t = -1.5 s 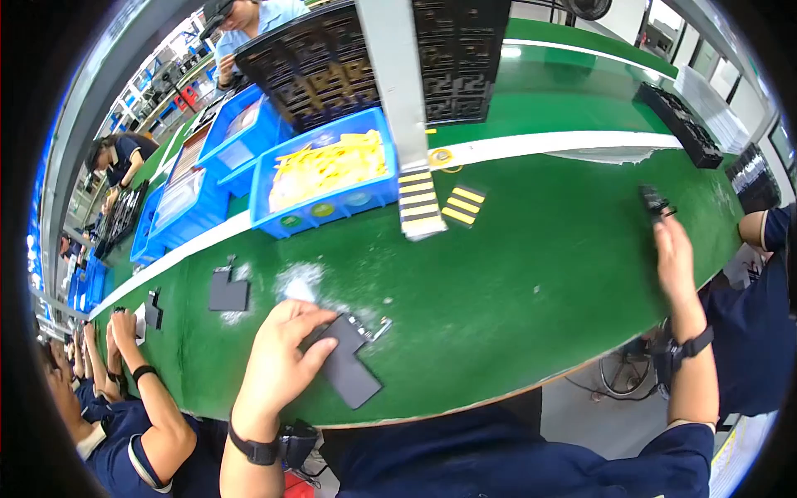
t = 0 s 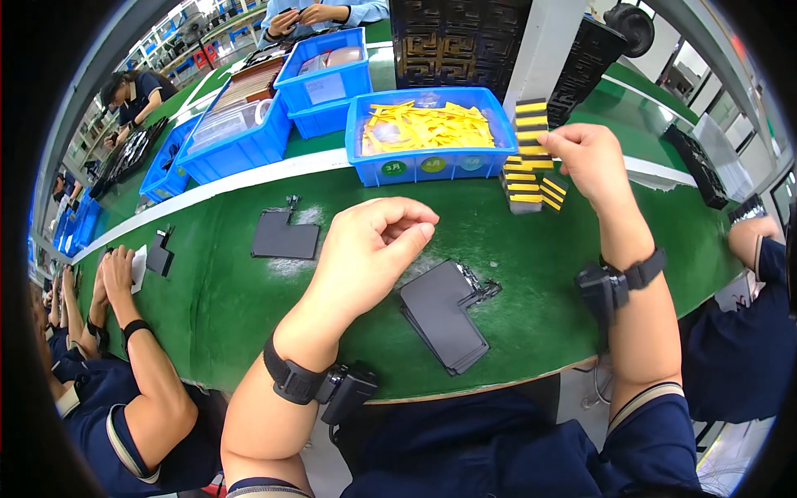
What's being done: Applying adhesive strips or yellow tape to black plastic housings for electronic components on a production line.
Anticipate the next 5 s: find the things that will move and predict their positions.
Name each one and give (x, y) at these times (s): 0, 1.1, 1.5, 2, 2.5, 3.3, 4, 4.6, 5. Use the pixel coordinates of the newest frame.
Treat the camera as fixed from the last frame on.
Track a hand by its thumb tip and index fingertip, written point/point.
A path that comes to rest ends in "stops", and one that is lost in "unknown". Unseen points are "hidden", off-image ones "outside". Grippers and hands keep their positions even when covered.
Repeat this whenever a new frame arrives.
black L-shaped housing: (443, 311) (443, 311) (445, 289) (447, 272) (448, 263) (441, 249) (438, 240) (431, 238) (443, 246)
yellow and black adhesive strip sheet: (533, 133) (495, 163) (484, 199) (463, 211) (462, 208) (487, 234) (485, 194) (486, 152) (481, 138)
left hand: (429, 234)/(427, 222) (411, 258)/(397, 218) (442, 256)/(438, 230) (429, 238)/(425, 221) (428, 243)/(424, 211) (424, 239)/(413, 197) (420, 224)/(411, 190) (406, 218)/(401, 192) (417, 231)/(411, 200)
right hand: (542, 140)/(544, 145) (470, 176)/(468, 153) (460, 205)/(466, 187) (457, 218)/(456, 199) (454, 222)/(456, 203) (455, 230)/(456, 219) (463, 208)/(470, 193) (501, 145)/(494, 129) (472, 189)/(462, 147)

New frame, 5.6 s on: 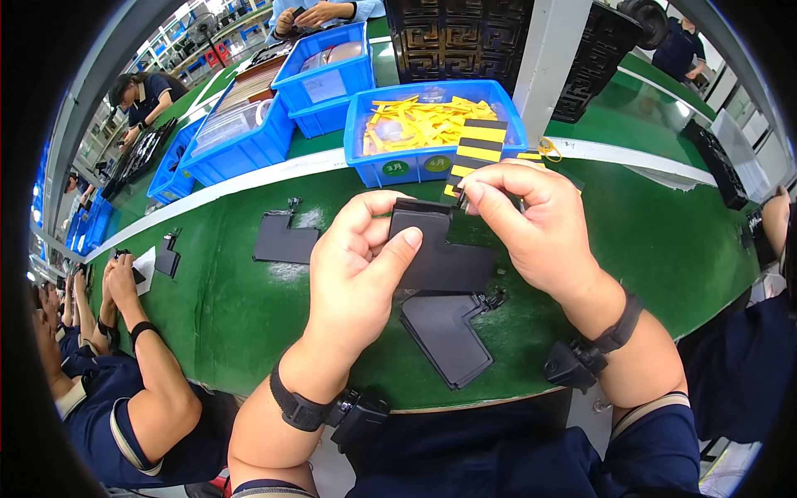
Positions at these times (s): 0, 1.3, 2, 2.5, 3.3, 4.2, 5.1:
black L-shaped housing: (440, 253) (281, 243) stops
black L-shaped housing: (446, 334) (446, 334) (444, 283) (446, 283) (423, 260) (437, 253) (426, 253)
yellow and black adhesive strip sheet: (476, 156) (497, 166) (475, 211) (471, 212) (466, 255) (475, 192) (483, 143)
left hand: (414, 235)/(412, 202) (400, 257)/(383, 217) (429, 247)/(427, 224) (436, 249)/(434, 221) (408, 234)/(406, 198) (419, 232)/(408, 193) (403, 230)/(396, 198)
right hand: (471, 190)/(465, 190) (481, 180)/(485, 153) (463, 219)/(455, 201) (452, 226)/(459, 207) (458, 242)/(449, 237) (467, 209)/(477, 198) (484, 170)/(495, 95)

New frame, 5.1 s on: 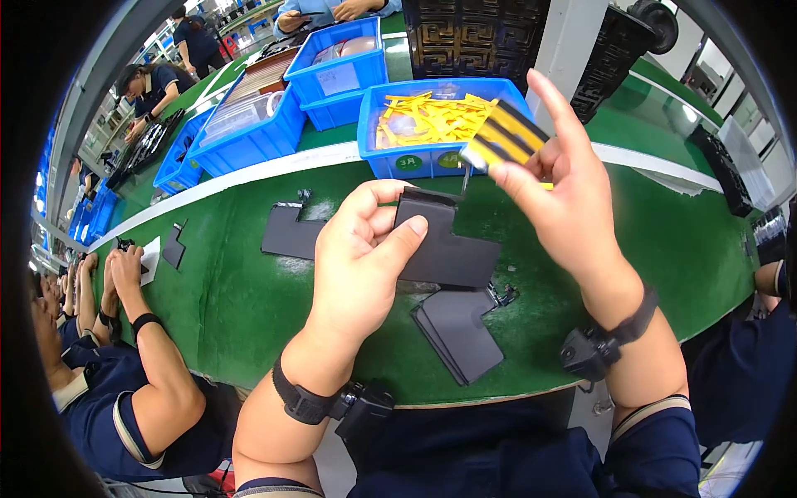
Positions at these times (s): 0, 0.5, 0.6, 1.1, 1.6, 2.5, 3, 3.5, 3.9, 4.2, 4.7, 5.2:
black L-shaped housing: (445, 247) (460, 253) (460, 253) (460, 251) (298, 222) (304, 228) stops
black L-shaped housing: (458, 331) (458, 331) (458, 331) (458, 331) (458, 331) (458, 331) (468, 279) (469, 275) (470, 267) (461, 259) (458, 250) (461, 248)
yellow and black adhesive strip sheet: (503, 139) (513, 138) (519, 137) (497, 153) (489, 165) (483, 182) (479, 206) (477, 210) (476, 201) (480, 208) (486, 221) (479, 190)
yellow backing strip: hidden hidden hidden hidden hidden hidden (462, 225) (458, 224) (446, 212) (444, 212) (440, 205) (433, 197)
right hand: (503, 166)/(516, 92) (495, 187)/(487, 145) (495, 183)/(485, 159) (491, 183)/(481, 183) (491, 186)/(488, 122) (481, 193)/(482, 179) (484, 216)/(474, 196) (479, 215)/(478, 208) (474, 222)/(480, 207) (490, 214)/(491, 192) (484, 225)/(481, 217) (488, 204)/(492, 191)

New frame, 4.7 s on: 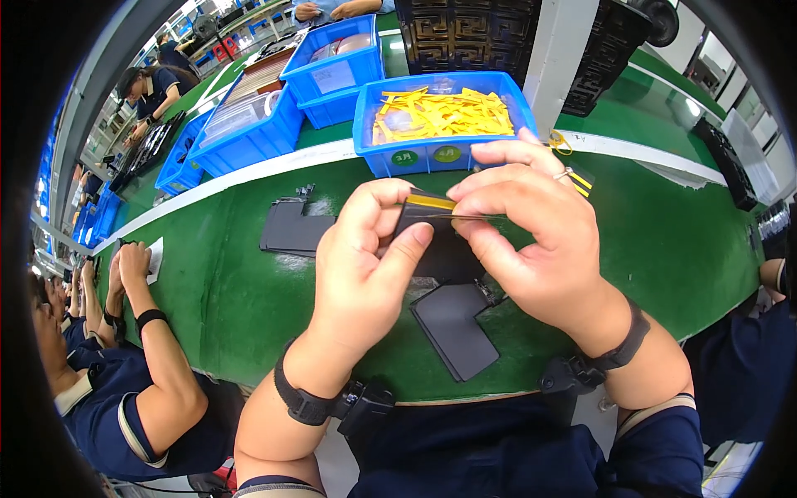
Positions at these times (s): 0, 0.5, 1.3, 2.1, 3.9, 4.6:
black L-shaped housing: (443, 247) (445, 245) (427, 237) (446, 249) hidden hidden
black L-shaped housing: (453, 326) (453, 326) (453, 326) (453, 326) (464, 297) (457, 272)
yellow and black adhesive strip sheet: (476, 217) (467, 186) (469, 204) (482, 150) (463, 198) (454, 207)
yellow backing strip: (431, 202) (424, 194) (426, 198) (468, 215) stops
left hand: (422, 224)/(408, 184) (418, 220)/(417, 183) (414, 214)/(407, 187) (420, 218)/(420, 192) (462, 269)/(460, 234) (444, 238)/(439, 214)
right hand: (475, 220)/(470, 213) (478, 200)/(481, 186) (461, 223)/(470, 213) (475, 182)/(471, 174) (473, 201)/(469, 181) (465, 213)/(464, 198)

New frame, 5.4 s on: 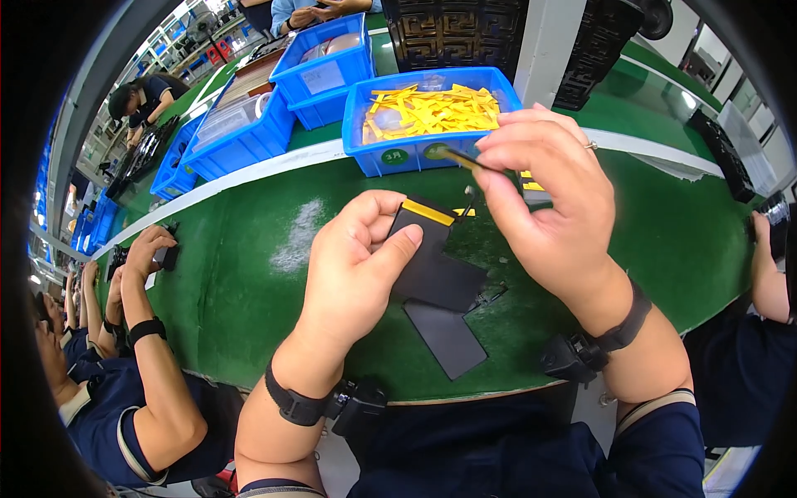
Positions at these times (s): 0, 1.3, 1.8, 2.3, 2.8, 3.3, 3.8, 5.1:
black L-shaped housing: (436, 261) (430, 240) (426, 239) (433, 240) (363, 221) (273, 229) stops
black L-shaped housing: (447, 339) (447, 339) (447, 339) (447, 339) (447, 339) (447, 339) (447, 339) (446, 276)
yellow and black adhesive strip sheet: (458, 157) (455, 186) (493, 112) (465, 137) (467, 138) (415, 210) (457, 180) (440, 218)
left hand: (416, 228)/(414, 202) (422, 223)/(413, 191) (407, 216)/(404, 188) (410, 215)/(404, 183) (336, 189)/(336, 161) (397, 210)/(396, 174) (385, 223)/(377, 207) (434, 242)/(431, 218)
right hand: (485, 183)/(484, 173) (457, 201)/(467, 194) (502, 129)/(496, 107) (469, 173)/(463, 161) (470, 172)/(465, 166) (436, 244)/(435, 237) (463, 180)/(461, 171) (455, 213)/(456, 205)

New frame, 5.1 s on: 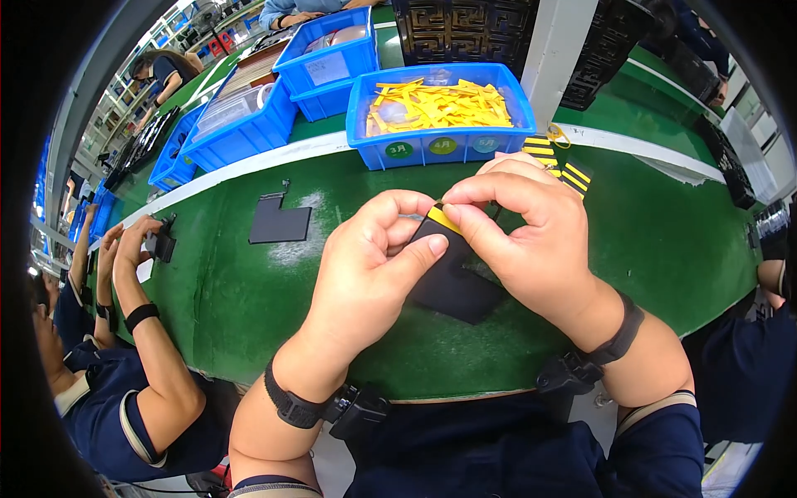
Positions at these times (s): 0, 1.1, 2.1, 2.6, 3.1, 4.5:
black L-shaped housing: (451, 274) (451, 257) (441, 244) (433, 230) (445, 248) (271, 223)
yellow backing strip: (463, 209) (463, 209) (463, 209) (463, 209) (463, 209) (447, 170)
left hand: (437, 238)/(435, 215) (423, 228)/(419, 198) (421, 220)/(418, 187) (404, 206)/(403, 181) (411, 212)/(414, 186) (383, 245)/(392, 223)
right hand: (460, 209)/(461, 202) (485, 186)/(487, 181) (463, 201)/(469, 196) (502, 123)/(505, 106) (473, 173)/(463, 158) (473, 169)/(473, 169)

